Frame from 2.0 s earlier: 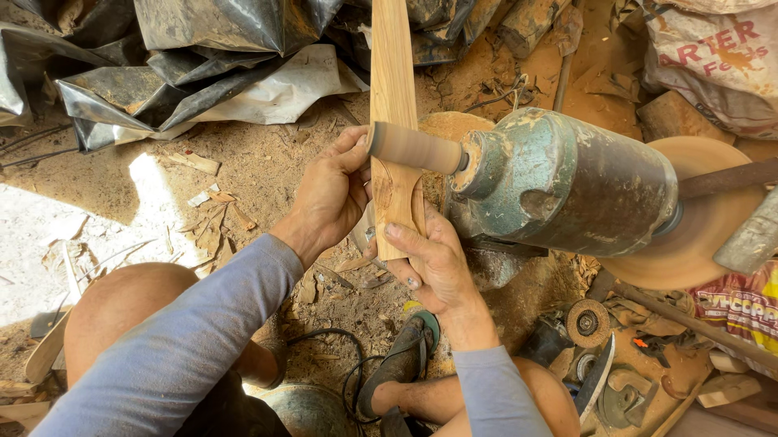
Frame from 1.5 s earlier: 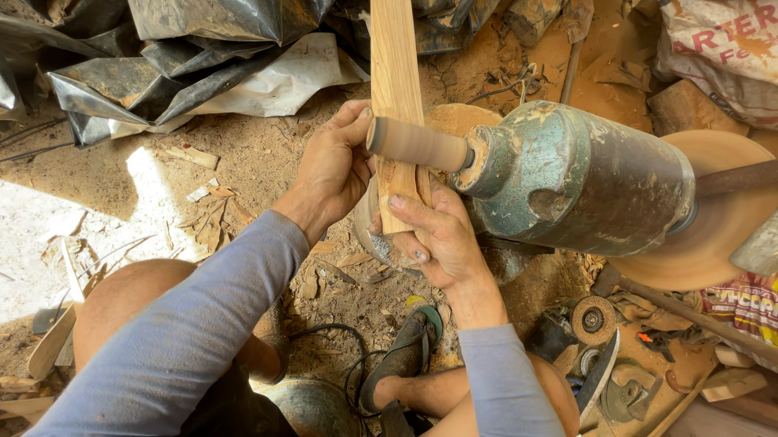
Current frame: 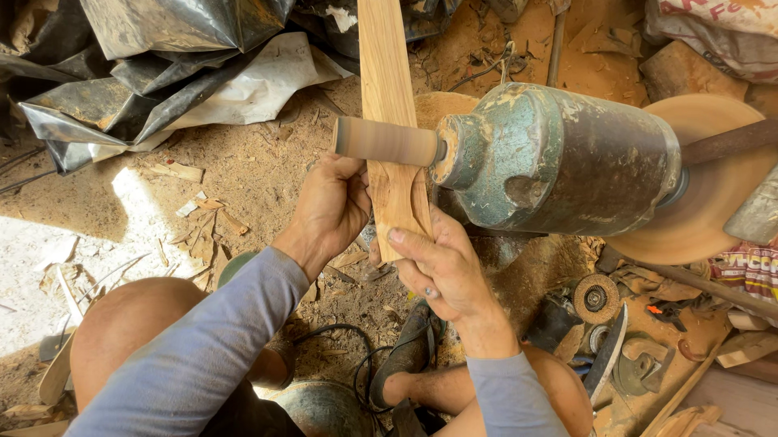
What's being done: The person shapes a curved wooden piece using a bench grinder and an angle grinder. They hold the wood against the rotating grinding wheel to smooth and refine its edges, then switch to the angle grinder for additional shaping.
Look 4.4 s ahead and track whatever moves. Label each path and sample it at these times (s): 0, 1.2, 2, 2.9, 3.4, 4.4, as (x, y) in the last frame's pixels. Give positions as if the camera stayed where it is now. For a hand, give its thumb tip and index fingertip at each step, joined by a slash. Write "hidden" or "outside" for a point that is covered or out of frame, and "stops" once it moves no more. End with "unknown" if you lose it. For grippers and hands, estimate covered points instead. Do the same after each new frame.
long carved light wooden piece: (388, 95) (391, 65) (386, 70) (393, 87) (392, 77) (391, 66)
left hand: (359, 152)/(374, 141) (357, 96)/(375, 87) (358, 119)/(373, 106) (367, 154)/(380, 141) (370, 146)/(384, 138) (363, 135)/(375, 125)
right hand: (397, 230)/(384, 208) (401, 193)/(401, 203) (403, 216)/(396, 215) (408, 253)/(391, 231) (414, 239)/(393, 223) (410, 225)/(396, 220)

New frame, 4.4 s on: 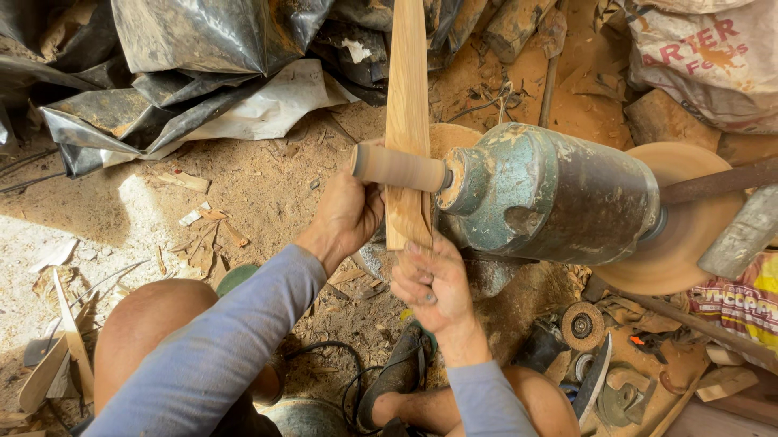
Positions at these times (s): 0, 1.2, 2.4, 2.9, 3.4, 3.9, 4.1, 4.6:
long carved light wooden piece: (407, 97) (411, 113) (365, 379) (407, 319) (405, 289) (407, 298) (407, 295) (399, 295)
left hand: (375, 157)/(387, 148) (385, 175)/(402, 165) (327, 272)/(346, 259) (359, 169)/(382, 168) (358, 150)/(376, 144) (376, 171)/(377, 177) (373, 176)/(376, 185) (369, 176)/(382, 175)
right hand: (417, 243)/(404, 238) (426, 264)/(406, 246) (338, 357)/(324, 319) (397, 253)/(379, 233) (397, 223)/(378, 201) (400, 256)/(383, 222) (400, 256)/(385, 224) (394, 259)/(382, 225)

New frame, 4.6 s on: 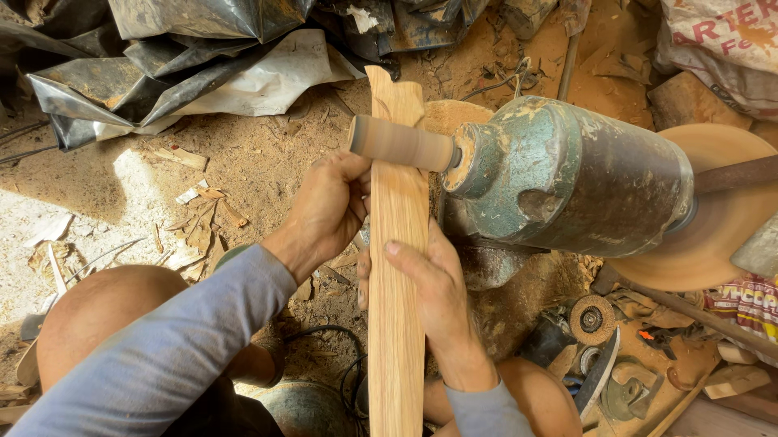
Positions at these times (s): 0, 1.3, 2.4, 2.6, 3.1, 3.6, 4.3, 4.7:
long carved light wooden piece: (396, 282) (400, 316) (406, 327) (407, 316) (408, 312) (405, 325) (417, 305) (413, 320)
left hand: (367, 154)/(381, 154) (368, 190)/(392, 176) (372, 198)/(394, 186) (372, 186)/(394, 177) (371, 181)/(390, 170) (370, 178)/(391, 166) (374, 155)/(396, 149) (371, 174)/(389, 155)
right hand: (391, 243)/(379, 207) (394, 298)/(377, 253) (397, 309)/(386, 281) (400, 300)/(389, 266) (401, 294)/(390, 254) (394, 310)/(388, 280) (407, 286)/(397, 248) (403, 306)/(393, 267)

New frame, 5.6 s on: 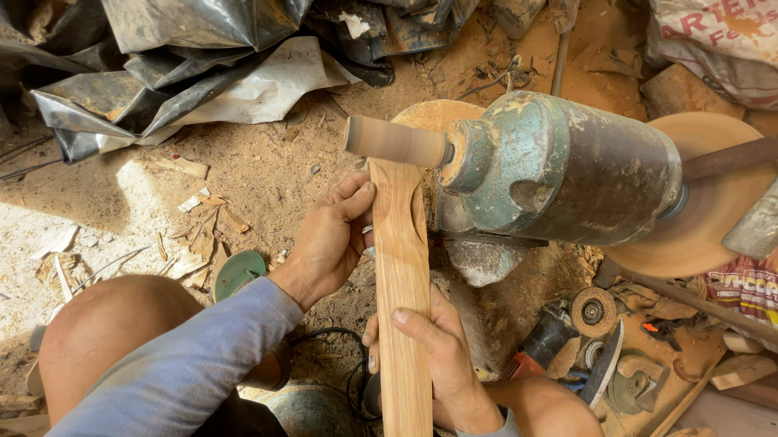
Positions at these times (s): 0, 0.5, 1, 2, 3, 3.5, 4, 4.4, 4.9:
long carved light wooden piece: (405, 322) (413, 315) (417, 316) (438, 305) (436, 314) (443, 307) (404, 322) (249, 349) (148, 54)
left hand: (367, 185)/(387, 174) (374, 177)/(395, 165) (369, 175)/(388, 163) (378, 167)/(398, 154) (374, 173)/(391, 153) (384, 176)/(400, 156) (370, 256)/(321, 193) (324, 256)/(289, 214) (234, 197)/(239, 167)
right hand: (395, 306)/(384, 280) (404, 277)/(397, 240) (406, 278)/(397, 242) (426, 273)/(414, 231) (425, 276)/(408, 238) (436, 277)/(414, 242) (397, 243)/(367, 253) (278, 268)/(242, 294) (329, 273)/(347, 223)

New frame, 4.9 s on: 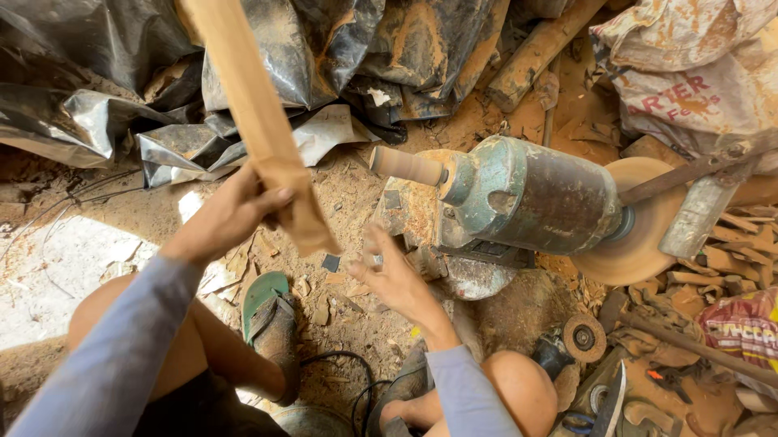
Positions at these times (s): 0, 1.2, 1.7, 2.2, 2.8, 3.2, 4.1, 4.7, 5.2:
long carved light wooden piece: (247, 91) (408, 103) (410, 107) (405, 108) (404, 108) (411, 109) (399, 109) (403, 107) (407, 112)
left hand: (285, 192)/(289, 175) (393, 137)/(398, 144) (397, 131)/(403, 137) (393, 130)/(400, 134) (393, 130)/(399, 134) (400, 133)/(406, 136) (389, 131)/(394, 137) (395, 130)/(401, 133) (399, 136)/(403, 141)
right hand: (348, 260)/(366, 226) (418, 192)/(400, 188) (420, 183)/(404, 178) (421, 183)/(402, 180) (421, 185)/(404, 182) (427, 185)/(409, 184) (416, 186)/(395, 186) (427, 185)/(418, 197) (434, 195)/(424, 206)

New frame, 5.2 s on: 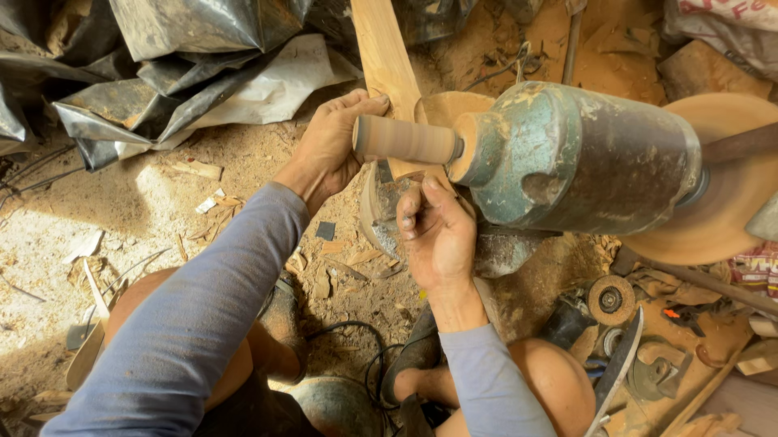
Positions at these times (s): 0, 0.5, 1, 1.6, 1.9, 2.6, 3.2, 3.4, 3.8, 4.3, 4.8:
left hand: (381, 99)/(386, 104) (384, 90)/(397, 109) (382, 87)/(396, 100) (376, 96)/(389, 109) (379, 93)/(387, 109) (372, 91)/(388, 102) (359, 87)/(370, 99) (358, 98)/(373, 105) (368, 115)/(377, 110) (364, 91)/(380, 96) (377, 89)/(387, 95)
right hand: (434, 181)/(421, 197) (439, 177)/(432, 195) (439, 177)/(435, 193) (431, 181)/(425, 209) (435, 184)/(426, 196) (432, 175)/(423, 188) (405, 172)/(395, 177) (403, 183)/(391, 190) (407, 200)/(396, 204) (416, 177)/(409, 187) (434, 173)/(423, 183)

